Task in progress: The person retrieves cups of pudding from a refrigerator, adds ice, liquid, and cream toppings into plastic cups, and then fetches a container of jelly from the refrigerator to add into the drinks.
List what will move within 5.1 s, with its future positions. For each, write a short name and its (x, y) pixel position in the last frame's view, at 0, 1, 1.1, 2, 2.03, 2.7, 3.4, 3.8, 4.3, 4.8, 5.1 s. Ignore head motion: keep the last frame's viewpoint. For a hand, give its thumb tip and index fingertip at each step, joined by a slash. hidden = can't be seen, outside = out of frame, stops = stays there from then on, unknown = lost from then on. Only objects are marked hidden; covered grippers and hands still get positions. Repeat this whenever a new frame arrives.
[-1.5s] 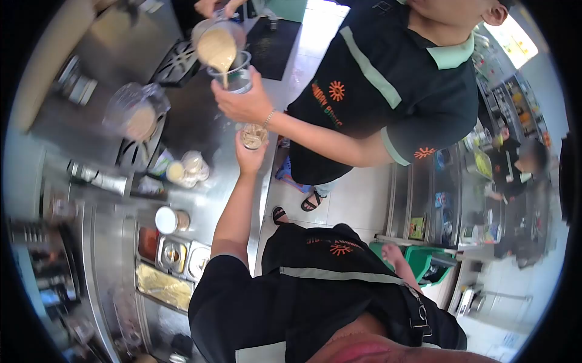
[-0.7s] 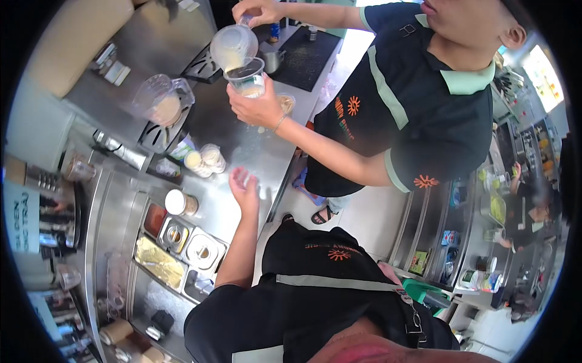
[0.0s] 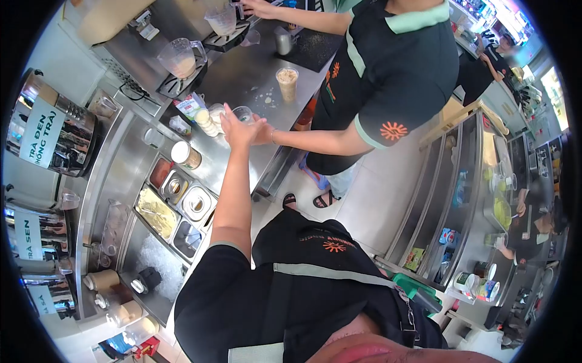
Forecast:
labeled plastic cup of milk tea: (242, 119) (102, 312) (101, 345) outside outside (162, 336) (137, 300) (126, 276) (124, 279) (122, 283) (121, 286)
metal ice scoop: hidden hidden hidden hidden hidden (188, 250) (137, 254) (132, 241) (127, 239) (124, 242) (125, 245)
left hand: (263, 121)/(224, 101) (86, 325)/(49, 284) (94, 357)/(57, 320) outside outside (161, 333)/(156, 350) (136, 307)/(125, 303) (127, 289)/(115, 283) (124, 290)/(113, 282) (123, 295)/(112, 288) (123, 297)/(111, 291)
right hand: (366, 274)/(367, 273) (349, 247)/(347, 247) (333, 247)/(331, 247) (189, 271)/(183, 267) (187, 271)/(182, 266) (175, 263)/(176, 258) (119, 266)/(122, 265) (111, 253)/(113, 247) (106, 252)/(109, 248) (103, 259)/(106, 253) (102, 260)/(104, 254)

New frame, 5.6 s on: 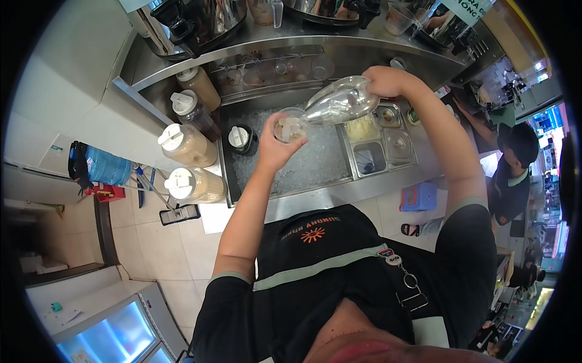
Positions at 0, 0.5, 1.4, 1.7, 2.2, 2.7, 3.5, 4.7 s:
labeled plastic cup of milk tea: (291, 127) (271, 127) (225, 107) (255, 139) (275, 159) (286, 205) (302, 208) (302, 208)
metal ice scoop: (342, 101) (354, 99) (323, 39) (313, 103) (331, 104) (295, 162) stops
small clear measuring cup: (400, 18) (400, 18) (400, 18) (400, 18) (400, 18) (400, 18) (453, 67) (436, 55)
left hand: (304, 142)/(285, 116) (283, 139)/(261, 113) (251, 137)/(206, 85) (286, 156)/(245, 122) (290, 179)/(259, 143) (309, 217)/(287, 197) (345, 213)/(308, 226) (466, 44)/(467, 34)
right hand: (372, 91)/(369, 90) (386, 94)/(387, 88) (383, 51)/(372, 49) (360, 87)/(354, 85) (367, 115)/(365, 114) (361, 128)/(358, 121) (470, 72)/(467, 72) (466, 65)/(461, 63)

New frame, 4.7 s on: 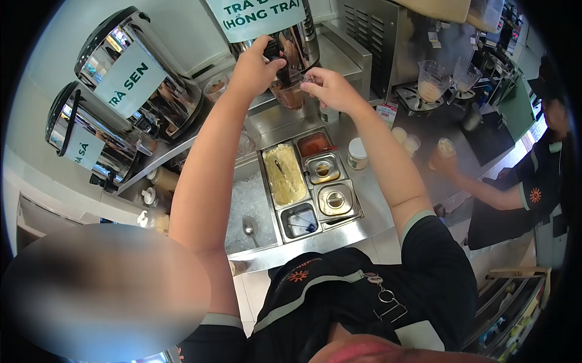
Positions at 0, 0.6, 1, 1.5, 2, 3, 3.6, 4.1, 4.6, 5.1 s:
labeled plastic cup of milk tea: (236, 268) (236, 268) (230, 268) (244, 236) (269, 209) (266, 204) (281, 203) (300, 198) (315, 198) (332, 201)
small clear measuring cup: (290, 93) (281, 100) (262, 165) (213, 225) (225, 208) (297, 196) (316, 200) (345, 209) (362, 211) (338, 198)
left hand: (280, 61)/(275, 46) (292, 238)/(297, 239) (236, 268)/(213, 271) (247, 241)/(222, 232) (273, 223)/(247, 203) (283, 220)/(260, 190) (297, 226)/(276, 189) (314, 225)/(299, 186) (328, 225)/(316, 183) (332, 224)/(319, 184)
right hand: (302, 86)/(305, 85) (303, 86)/(305, 79) (308, 144)/(306, 139) (262, 208)/(262, 199) (270, 190)/(270, 179) (305, 190)/(308, 179) (323, 197)/(327, 186) (352, 205)/(357, 193) (370, 209)/(375, 195) (356, 199)/(362, 181)

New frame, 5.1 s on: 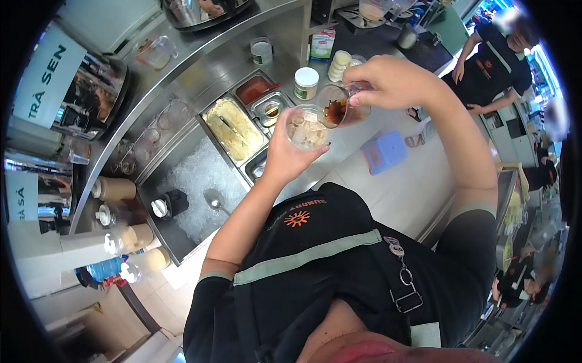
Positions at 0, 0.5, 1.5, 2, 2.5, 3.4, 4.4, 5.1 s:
labeled plastic cup of milk tea: (307, 129) (305, 129) (276, 129) (233, 220) (221, 252) (193, 240) (210, 266) (215, 272)
small clear measuring cup: (341, 105) (333, 103) (323, 92) (290, 29) outside stops
long-handled metal ladle: (228, 126) (228, 126) (228, 126) (228, 126) (228, 126) (229, 138) stops
left hand: (325, 147)/(296, 109) (325, 147)/(291, 111) (301, 144)/(261, 113) (256, 218)/(212, 217) (236, 244)/(200, 259) (211, 252)/(180, 270) (227, 258)/(196, 273) (233, 261)/(198, 276)
right hand: (356, 104)/(353, 86) (347, 95)/(340, 81) (347, 83)/(344, 81) outside (229, 102)/(227, 91) (230, 130)/(237, 121) (242, 130)/(251, 133) (240, 136)/(246, 136)

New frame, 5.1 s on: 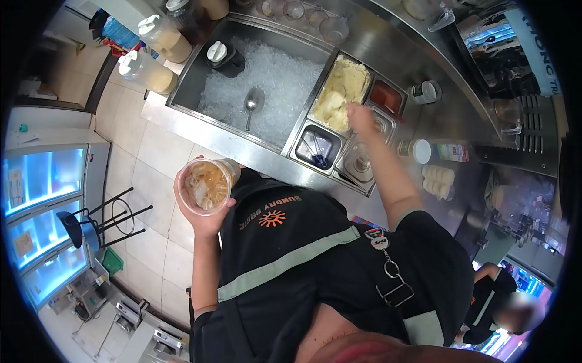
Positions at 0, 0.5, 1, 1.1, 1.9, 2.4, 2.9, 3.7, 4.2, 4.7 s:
labeled plastic cup of milk tea: (208, 185) (68, 226) (40, 236) (43, 232) (164, 213) (196, 209) (206, 166) (353, 111) (380, 119) (371, 121)
long-handled metal ladle: (336, 102) (340, 113) (332, 105) (337, 107) (344, 104) (343, 104) (345, 112) (402, 103) (429, 117) (416, 129)
left hand: (237, 201)/(187, 165) (56, 275)/(37, 157) unknown
right hand: (344, 108)/(345, 114) (348, 100)/(347, 107) (333, 108)/(338, 115) (342, 104)/(343, 115) (334, 120)/(334, 120) (339, 116)/(341, 121) (362, 117)/(357, 121) (409, 238)/(401, 221) (407, 272)/(406, 250) (388, 290)/(400, 269)

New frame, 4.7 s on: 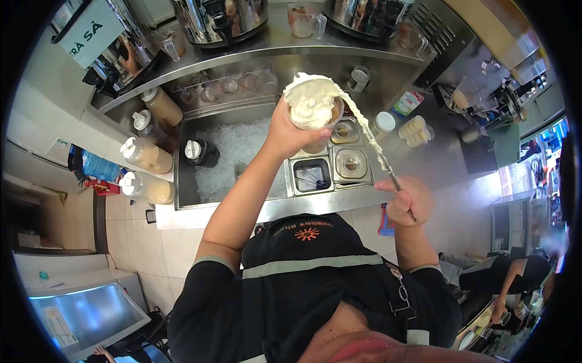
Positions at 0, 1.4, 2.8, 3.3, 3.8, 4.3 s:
labeled plastic cup of milk tea: (315, 116) (306, 112) (302, 109) (308, 122) (304, 114) (296, 107)
long-handled metal ladle: (324, 95) (324, 83) (323, 93) (326, 81) (326, 63) (314, 80)
left hand: (331, 134)/(310, 88) (319, 132)/(301, 85) (317, 134)/(295, 82) (310, 152)/(313, 91) (314, 142)/(303, 86) (324, 134)/(291, 84)
right hand: (401, 193)/(397, 176) (407, 200)/(410, 178) (419, 216)/(426, 185) (428, 208)/(440, 187) (425, 201)/(433, 182) (402, 205)/(409, 181)

